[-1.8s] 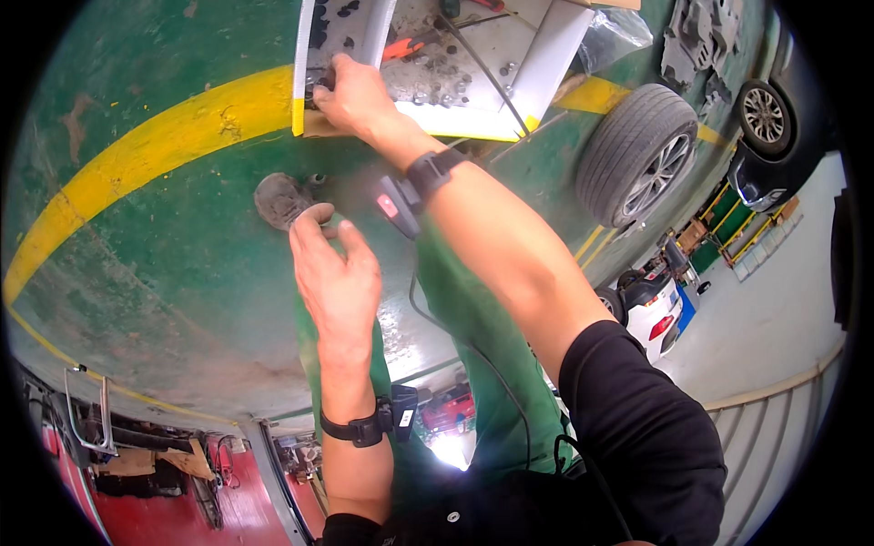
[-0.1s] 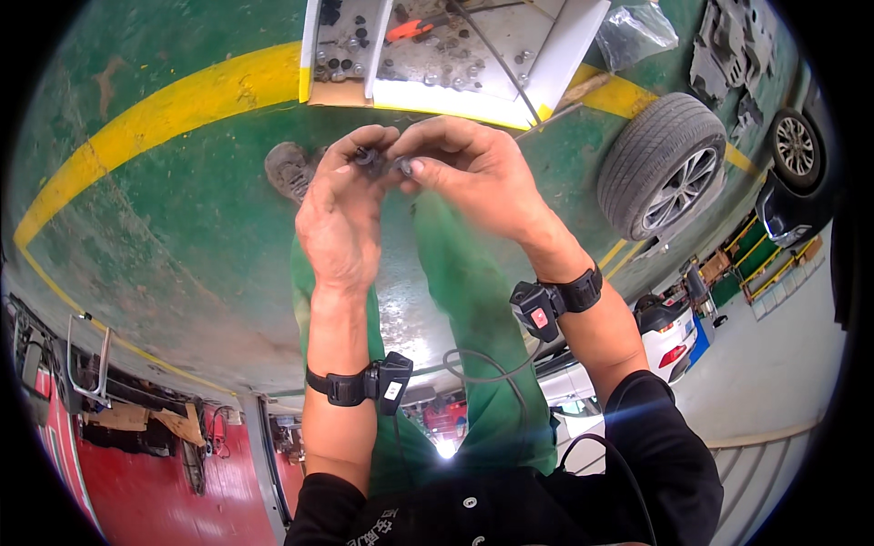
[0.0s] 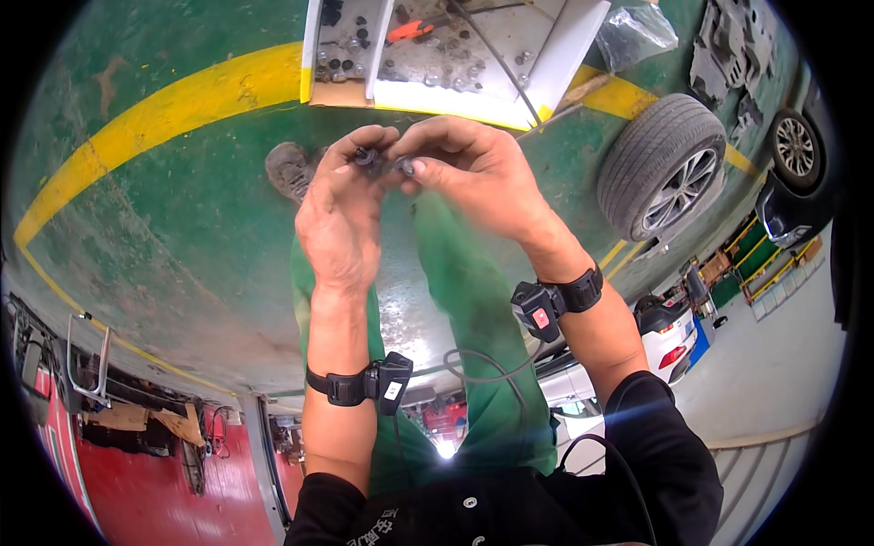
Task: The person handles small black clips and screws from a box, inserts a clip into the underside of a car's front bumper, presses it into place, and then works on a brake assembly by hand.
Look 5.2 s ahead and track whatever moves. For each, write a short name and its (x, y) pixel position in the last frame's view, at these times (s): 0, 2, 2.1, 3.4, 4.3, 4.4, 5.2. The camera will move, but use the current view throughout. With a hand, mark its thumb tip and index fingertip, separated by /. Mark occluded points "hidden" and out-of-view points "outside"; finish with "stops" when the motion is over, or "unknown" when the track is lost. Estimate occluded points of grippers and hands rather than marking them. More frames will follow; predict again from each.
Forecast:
black plastic push clip: (406, 167) outside outside (510, 518) hidden hidden hidden
left hand: (338, 165)/(374, 129) outside outside (509, 517)/(512, 514) (462, 514)/(462, 512) (458, 513)/(459, 511) (436, 523)/(438, 520)
right hand: (418, 166)/(402, 146) outside outside (510, 521)/(509, 519) outside stops

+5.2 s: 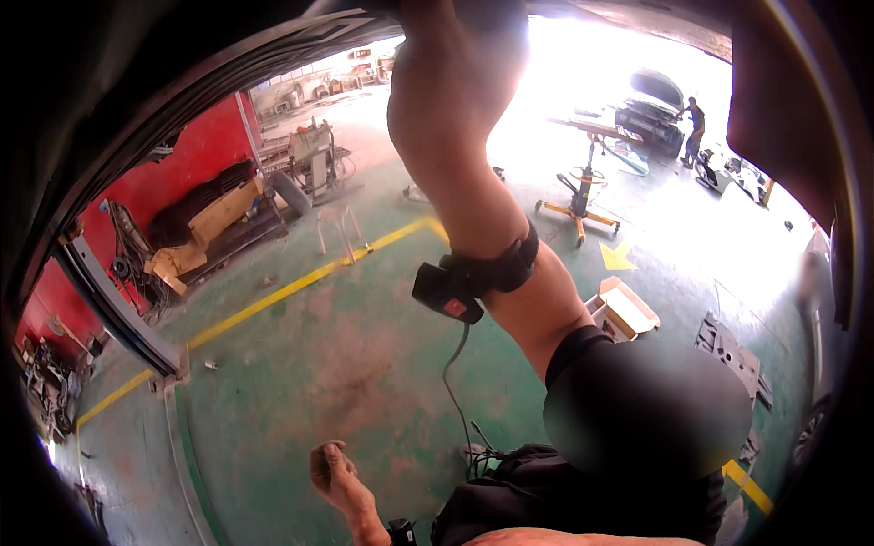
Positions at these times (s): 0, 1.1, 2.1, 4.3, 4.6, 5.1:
black plastic push clip: hidden hidden hidden (580, 358) (581, 331) (599, 332)
handful of small black clips: hidden hidden hidden hidden (573, 347) (595, 291)
left hand: (328, 443)/(341, 448) (327, 434)/(338, 442) (312, 455)/(325, 461) (580, 378)/(573, 354) (578, 350)/(574, 326) (602, 298)/(594, 284)
right hand: outside outside outside (585, 354)/(573, 357) (586, 332)/(575, 329) (595, 279)/(587, 288)

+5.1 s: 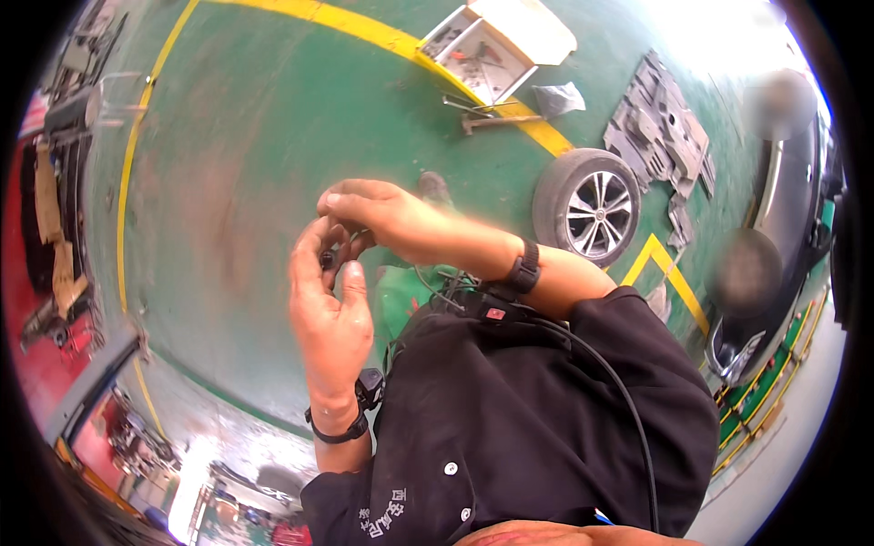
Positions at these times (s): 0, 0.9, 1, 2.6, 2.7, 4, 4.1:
black plastic push clip: (414, 196) (492, 78) (490, 79) hidden hidden hidden hidden
handful of small black clips: (329, 255) hidden hidden hidden hidden outside outside
left hand: (352, 266)/(328, 223) (399, 55)/(402, 57) (409, 66)/(412, 69) (433, 68)/(436, 71) (430, 69)/(433, 72) outside outside
right hand: (331, 198)/(322, 216) (485, 79)/(486, 81) (483, 79)/(488, 81) (438, 54)/(442, 57) (439, 50)/(439, 54) outside outside

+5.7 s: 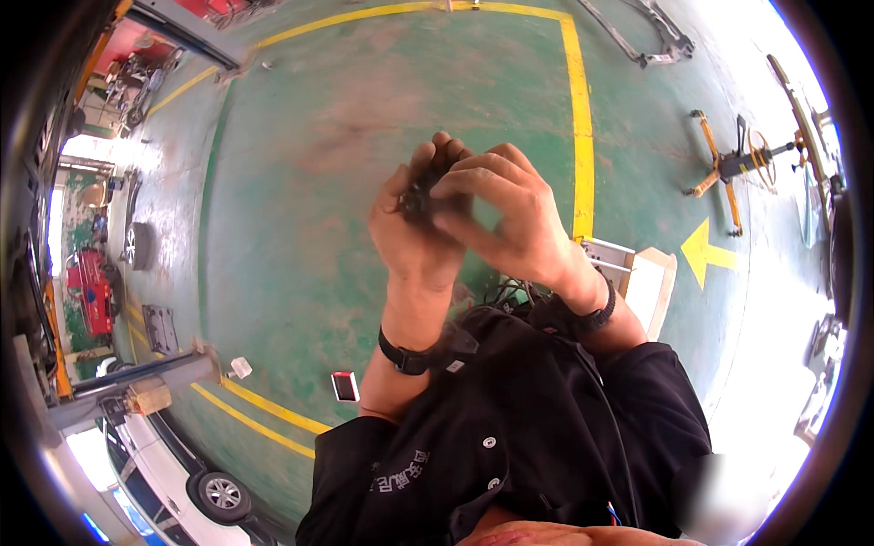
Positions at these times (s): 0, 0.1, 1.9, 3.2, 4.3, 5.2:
handful of small black clips: (415, 202) (411, 199) (399, 271) (258, 327) (214, 348) (218, 349)
black plastic push clip: hidden hidden (390, 247) (152, 238) hidden hidden
left hand: (400, 168)/(427, 144) (394, 168)/(421, 146) (373, 244)/(393, 254) (236, 307)/(252, 306) (193, 337)/(203, 331) (198, 339)/(208, 334)
right hand: (447, 223)/(446, 187) (445, 216)/(441, 184) (396, 244)/(392, 235) (158, 242)/(153, 230) unknown

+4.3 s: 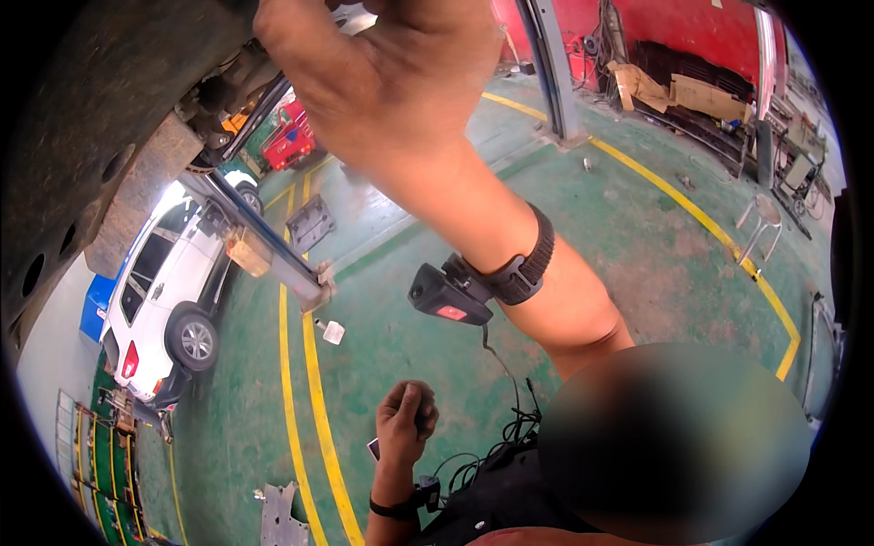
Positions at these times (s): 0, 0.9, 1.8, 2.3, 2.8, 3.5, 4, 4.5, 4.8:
handful of small black clips: (421, 418) (423, 423) (402, 424) (479, 438) (515, 440) (495, 436) (501, 452) (562, 451) (646, 429)
black plastic push clip: hidden hidden hidden hidden hidden hidden (524, 442) (584, 426) (664, 401)
left hand: (412, 385)/(426, 392) (414, 391)/(428, 399) (383, 391)/(408, 402) (471, 403)/(492, 414) (521, 412)/(533, 416) (488, 410)/(502, 419) (499, 423)/(513, 432) (576, 424)/(577, 426) (658, 401)/(658, 403)
right hand: outside outside (292, 219)/(318, 207) (486, 452)/(487, 430) (515, 456)/(515, 433) (495, 454)/(491, 443) (521, 448)/(520, 435) (589, 434)/(591, 426) (667, 405)/(666, 405)

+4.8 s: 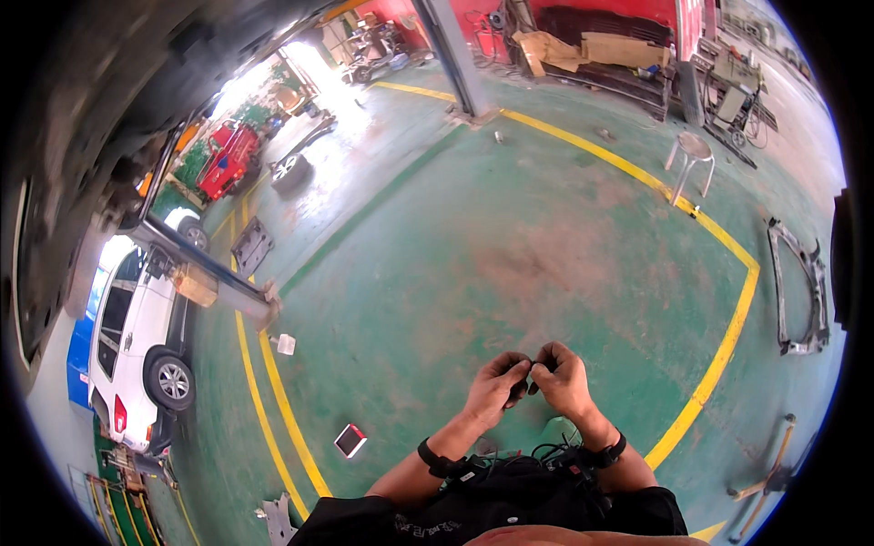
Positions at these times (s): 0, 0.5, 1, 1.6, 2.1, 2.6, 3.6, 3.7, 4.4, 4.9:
handful of small black clips: (516, 392) (593, 333) (629, 245) (631, 162) (635, 118) (607, 105) (571, 128) (572, 128) (583, 125) (606, 154)
black plastic push clip: (531, 362) (608, 304) (643, 224) (639, 150) (635, 105) (600, 9) hidden hidden hidden hidden
left hand: (522, 362)/(527, 364) (603, 303)/(603, 306) (638, 223)/(638, 230) (634, 146)/(635, 155) (628, 104)/(631, 112) (595, 91)/(599, 97) (549, 112)/(557, 119) (549, 112)/(558, 119) (559, 110)/(569, 116) (593, 146)/(589, 142)
right hand: (533, 365)/(536, 365) (614, 306)/(614, 306) (648, 224)/(647, 226) (643, 150)/(645, 150) (641, 107)/(639, 102) (602, 13)/(605, 11) outside outside outside (607, 135)/(593, 133)

